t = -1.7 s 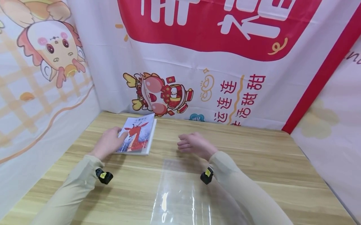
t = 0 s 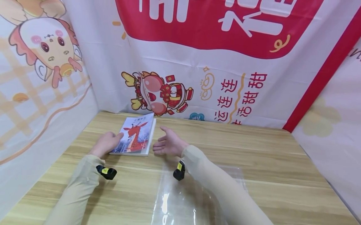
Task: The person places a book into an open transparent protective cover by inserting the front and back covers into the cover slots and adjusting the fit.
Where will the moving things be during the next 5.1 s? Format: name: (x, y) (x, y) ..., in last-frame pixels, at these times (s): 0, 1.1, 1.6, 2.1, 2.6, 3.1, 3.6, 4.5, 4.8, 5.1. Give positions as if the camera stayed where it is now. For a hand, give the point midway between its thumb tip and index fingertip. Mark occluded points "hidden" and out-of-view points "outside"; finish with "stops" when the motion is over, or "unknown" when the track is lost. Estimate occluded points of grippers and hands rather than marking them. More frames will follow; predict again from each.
right hand: (157, 134) (150, 136) (149, 138) (147, 139) (146, 140) (147, 140) (146, 143) (149, 143) (151, 140) (151, 140)

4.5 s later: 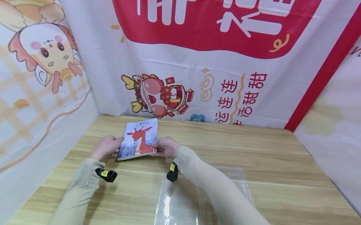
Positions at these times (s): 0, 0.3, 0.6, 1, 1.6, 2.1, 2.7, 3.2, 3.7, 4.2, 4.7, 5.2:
book with red deer cover: (139, 138) (139, 137) (139, 137) (140, 139) (147, 137) (153, 137) (163, 139) (172, 141) (178, 141) (185, 143) (194, 145) (204, 147)
left hand: (121, 140) (122, 141) (124, 142) (125, 145) (132, 142) (137, 141) (147, 144) (155, 145) (161, 146) (168, 147) (176, 149) (186, 151)
right hand: (149, 145) (151, 142) (151, 142) (151, 141) (158, 140) (165, 140) (174, 140) (183, 143) (188, 144) (196, 146) (204, 147) (214, 147)

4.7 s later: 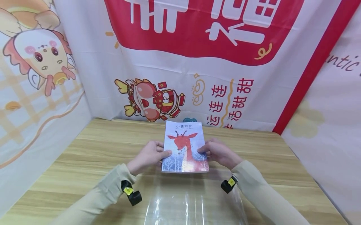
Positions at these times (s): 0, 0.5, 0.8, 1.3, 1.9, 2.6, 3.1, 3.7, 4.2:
book with red deer cover: (185, 146) (194, 148) (199, 149) (204, 151) (206, 157) (214, 172) (218, 185) (220, 193) (218, 193)
left hand: (167, 151) (177, 152) (182, 153) (186, 155) (189, 160) (194, 176) (196, 189) (197, 192) (194, 191)
right hand: (195, 148) (203, 148) (208, 146) (212, 147) (215, 150) (222, 162) (224, 171) (225, 177) (224, 178)

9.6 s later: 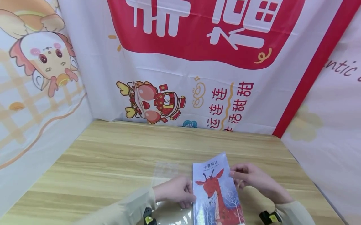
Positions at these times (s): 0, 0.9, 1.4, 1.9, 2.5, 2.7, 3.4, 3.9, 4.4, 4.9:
left hand: (191, 198) (174, 182) (172, 185) unknown
right hand: (227, 174) (217, 169) (213, 166) (202, 164) (200, 167) (200, 167) (195, 171) (192, 174) (194, 174) (192, 178)

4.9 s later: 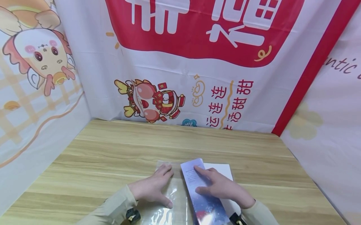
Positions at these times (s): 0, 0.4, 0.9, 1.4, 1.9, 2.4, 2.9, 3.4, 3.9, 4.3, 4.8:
transparent plastic book cover: (182, 196) (181, 196) (180, 196) (179, 196) (177, 195) (175, 195) (172, 195) stops
right hand: (192, 177) (194, 178) (195, 180) (193, 179) (191, 180) (188, 180) (184, 181) (182, 181) (182, 177) (189, 173) (190, 175)

